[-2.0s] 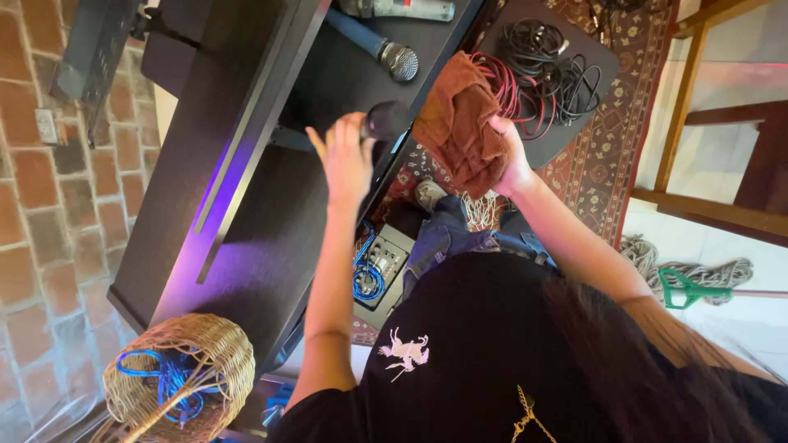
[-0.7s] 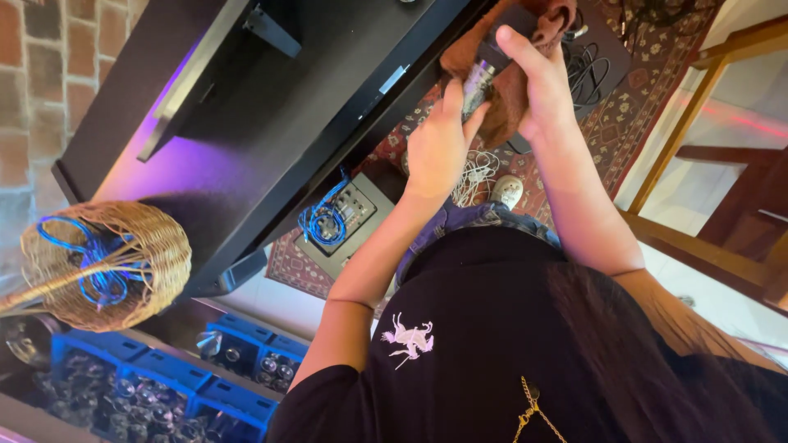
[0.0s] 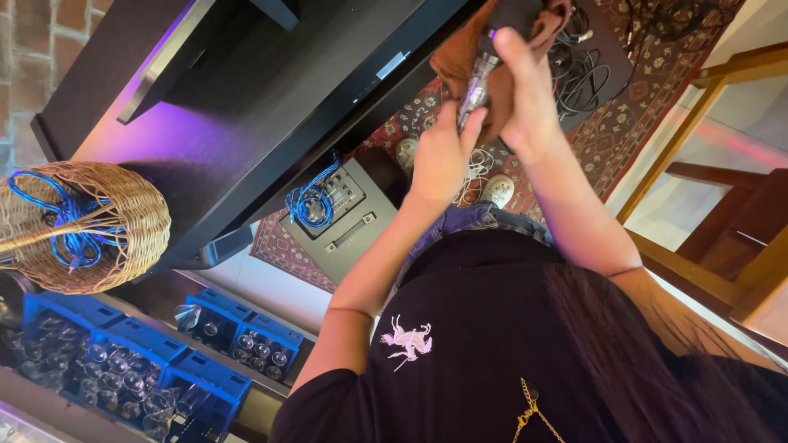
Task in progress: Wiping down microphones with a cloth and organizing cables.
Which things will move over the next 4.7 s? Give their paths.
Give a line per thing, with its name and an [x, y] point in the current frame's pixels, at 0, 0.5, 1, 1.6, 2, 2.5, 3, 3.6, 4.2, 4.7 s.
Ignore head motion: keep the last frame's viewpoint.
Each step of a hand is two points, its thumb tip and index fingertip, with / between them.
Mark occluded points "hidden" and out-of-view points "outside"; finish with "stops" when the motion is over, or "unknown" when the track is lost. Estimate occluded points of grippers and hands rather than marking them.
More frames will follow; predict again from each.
black microphone: [485, 64] [505, 63] [483, 26] [387, 85] [394, 100] [454, 107] [459, 124] [422, 84] [430, 107] [485, 142]
brown cloth: [474, 62] [495, 59] [495, 69] [436, 103] [461, 71] [477, 46] [438, 54] [445, 48] [456, 31] [507, 108]
left hand: [482, 114]/[462, 115] [468, 121]/[486, 131] [456, 103]/[430, 106] [404, 86]/[374, 44] [403, 120]/[360, 69] [480, 143]/[439, 124] [446, 118]/[457, 89] [437, 108]/[428, 104] [411, 104]/[438, 140] [503, 161]/[470, 165]
right hand: [506, 41]/[510, 7] [532, 27]/[527, 2] [462, 77]/[494, 17] [418, 142]/[405, 53] [452, 118]/[444, 36] [484, 45]/[461, 42] [452, 55]/[451, 77] [450, 72]/[429, 37] [455, 63]/[439, 58] [490, 123]/[493, 73]

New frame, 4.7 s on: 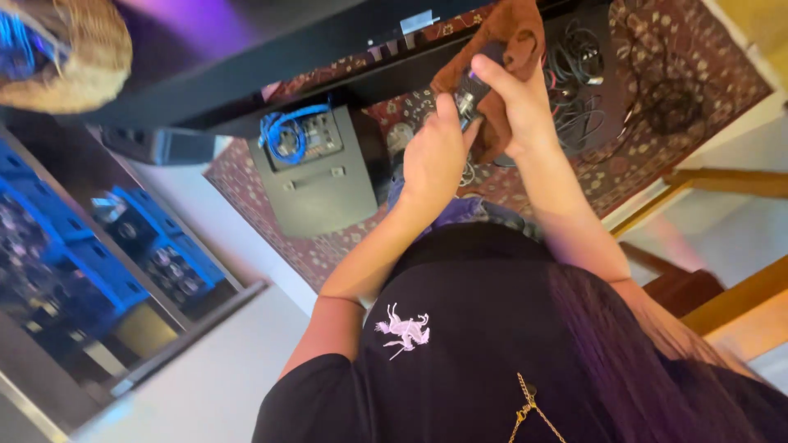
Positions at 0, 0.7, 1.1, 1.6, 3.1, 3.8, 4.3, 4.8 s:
black microphone: [470, 94] [438, 233] [322, 306] [229, 388] [40, 144] [63, 8] [104, 22] [96, 40]
brown cloth: [502, 62] [466, 181] [327, 270] [203, 372] [14, 128] [43, 71] [42, 80] [53, 89]
left hand: [479, 123]/[448, 116] [424, 267]/[440, 263] [330, 343]/[286, 341] [219, 427]/[251, 405] [10, 177]/outside [55, 25]/outside [90, 46]/[90, 13] [82, 61]/[77, 14]
right hand: [482, 67]/[502, 22] [461, 211]/[449, 171] [322, 283]/[315, 259] [196, 386]/[193, 356] outside/[23, 119] [17, 80]/[73, 67] [10, 83]/[77, 70] [24, 91]/[85, 80]

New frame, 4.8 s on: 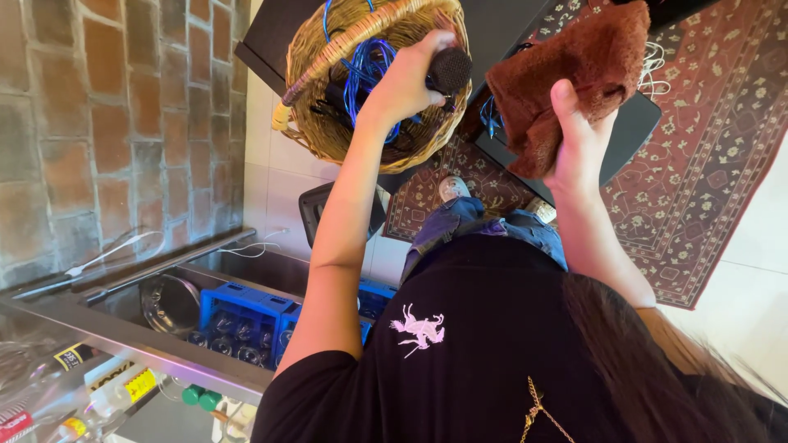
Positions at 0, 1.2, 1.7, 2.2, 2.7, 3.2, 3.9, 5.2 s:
black microphone: [445, 71] [473, 76] stops
brown cloth: [566, 79] outside outside outside outside outside outside outside
left hand: [445, 101]/[451, 38] outside outside outside outside outside outside outside
right hand: [562, 90]/[587, 48] outside outside outside outside outside outside outside

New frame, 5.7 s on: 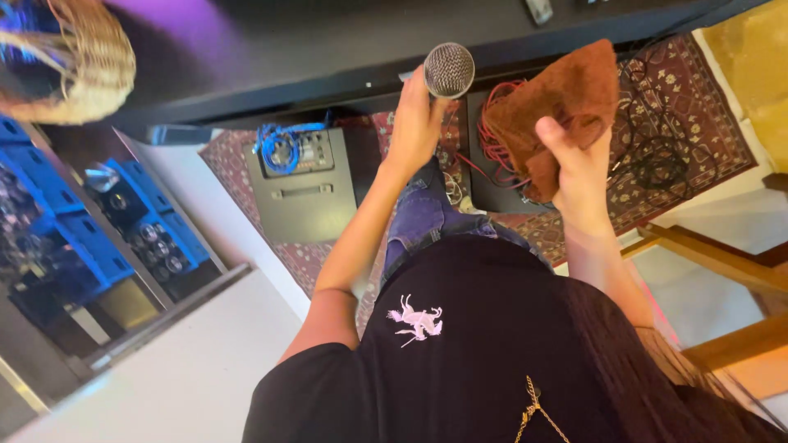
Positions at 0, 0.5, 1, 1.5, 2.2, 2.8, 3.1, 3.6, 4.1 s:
brown cloth: [554, 111] [545, 215] [438, 274] [287, 344] [182, 398] [67, 310] [51, 306] outside outside
blue microphone with silver grille: [438, 76] [485, 222] [399, 267] [232, 355] [115, 408] [4, 331] outside outside outside
left hand: [447, 95]/[435, 61] [490, 240]/[470, 205] [394, 303]/[378, 270] [236, 397]/[210, 376] [116, 442]/[76, 411] [3, 351]/outside outside outside outside
right hand: [542, 126]/[567, 74] [519, 251]/[547, 191] [444, 278]/[420, 228] [273, 347]/[262, 305] [165, 404]/[166, 349] [71, 325]/[39, 287] [45, 318]/[28, 268] outside outside

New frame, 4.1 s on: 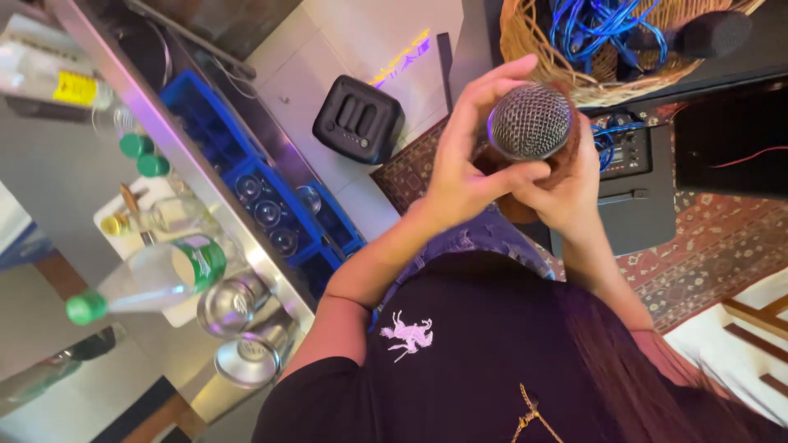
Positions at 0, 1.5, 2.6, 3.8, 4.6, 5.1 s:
brown cloth: [542, 166] outside outside outside outside outside
blue microphone with silver grille: [527, 128] outside outside outside outside outside
left hand: [545, 171]/[522, 82] outside outside outside outside outside
right hand: [509, 177]/[555, 91] outside outside outside outside outside

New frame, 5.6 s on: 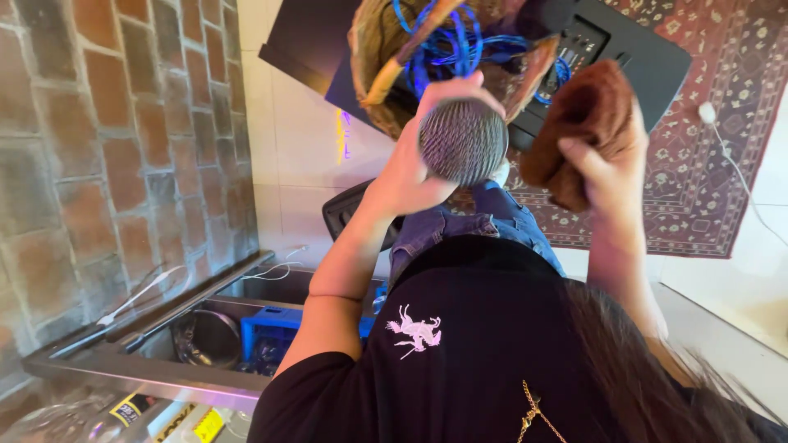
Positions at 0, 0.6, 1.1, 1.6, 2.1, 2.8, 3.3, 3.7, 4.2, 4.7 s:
brown cloth: [579, 129] [663, 80] [675, 68] [624, 94] [663, 133] outside outside outside outside outside
blue microphone with silver grille: [463, 143] [538, 79] [512, 62] [524, 51] [539, 39] [539, 39] [539, 39] [539, 39] [539, 39] hidden
left hand: [493, 164]/[487, 106] [529, 94]/[549, 49] [508, 80]/[512, 33] [509, 85]/[510, 21] [637, 170]/[682, 123] outside outside outside outside unknown
right hand: [564, 143]/[592, 84] [651, 93]/[671, 27] [663, 83]/[680, 23] [628, 109]/[637, 43] [654, 150]/[669, 104] outside outside outside outside outside

